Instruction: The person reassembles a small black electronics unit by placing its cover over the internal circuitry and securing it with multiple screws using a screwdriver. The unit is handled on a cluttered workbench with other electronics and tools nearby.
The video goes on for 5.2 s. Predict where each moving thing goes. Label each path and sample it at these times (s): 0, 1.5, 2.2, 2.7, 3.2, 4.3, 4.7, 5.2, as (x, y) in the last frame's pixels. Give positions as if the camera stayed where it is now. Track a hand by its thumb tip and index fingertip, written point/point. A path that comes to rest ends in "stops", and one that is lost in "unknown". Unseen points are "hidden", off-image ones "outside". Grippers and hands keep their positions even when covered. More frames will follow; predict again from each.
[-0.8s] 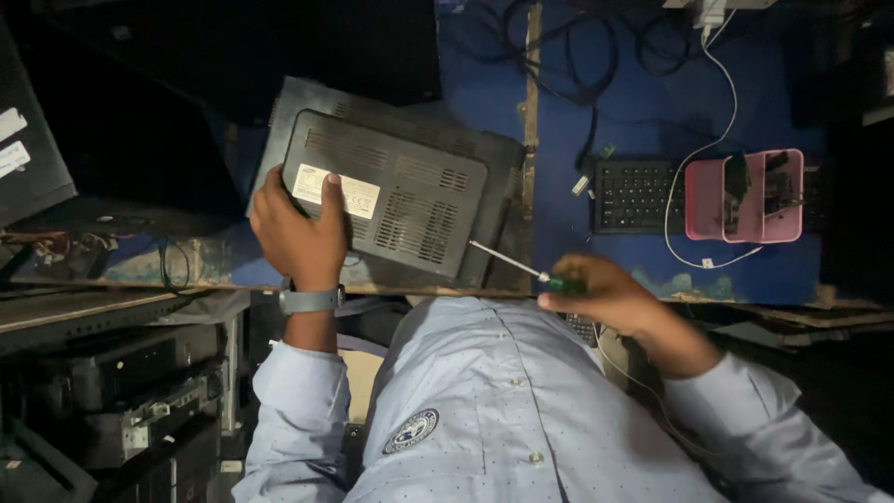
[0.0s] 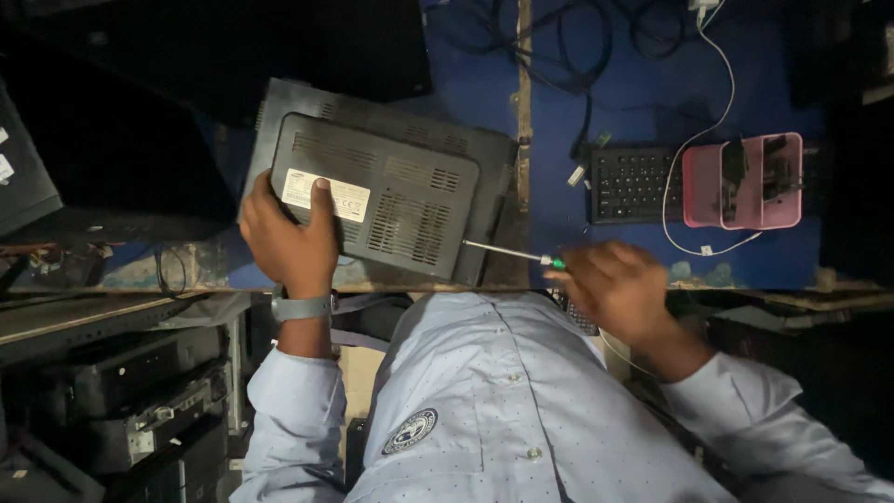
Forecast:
green-handled screwdriver: (531, 257) (533, 264) (533, 267) (529, 268) (534, 276) (536, 244) (616, 212) (560, 209)
left hand: (325, 184)/(268, 171) (327, 182)/(270, 170) (325, 187)/(268, 174) (324, 187)/(267, 174) (323, 186)/(262, 175) (325, 186)/(267, 179) (326, 204)/(265, 197) (349, 272)/(296, 267)
right hand: (550, 281)/(569, 265) (540, 288)/(567, 273) (543, 286)/(561, 268) (541, 277)/(551, 283) (546, 272)/(543, 304) (551, 245)/(558, 263) (602, 225)/(603, 232) (569, 225)/(573, 222)

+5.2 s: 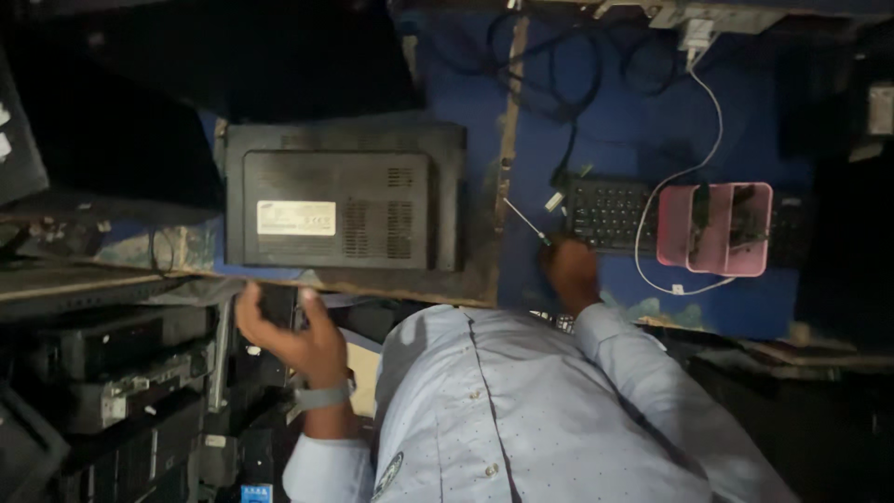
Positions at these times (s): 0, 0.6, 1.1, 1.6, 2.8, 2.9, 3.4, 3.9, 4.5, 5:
green-handled screwdriver: (538, 232) (561, 250) (549, 295) (534, 324) (488, 340) (482, 341) (489, 345) (465, 347) (455, 332) (446, 323)
small screw: hidden (520, 298) (501, 302) (473, 293) (428, 322) (429, 317) (473, 292) (472, 287) (469, 280) hidden
left hand: (307, 293)/(255, 286) (516, 316)/(516, 287) (492, 302)/(495, 290) (466, 297)/(471, 284) (421, 329)/(428, 319) (423, 320)/(430, 313) (461, 291)/(472, 292) (462, 290)/(475, 285) (462, 284)/(472, 285) (465, 282)/(475, 285)
right hand: (544, 248)/(549, 246) (532, 292)/(533, 291) (547, 321)/(550, 300) (540, 343)/(540, 316) (496, 361)/(503, 340) (487, 359)/(496, 337) (492, 370)/(510, 348) (472, 379)/(477, 354) (476, 372)/(461, 340) (474, 371)/(460, 335)

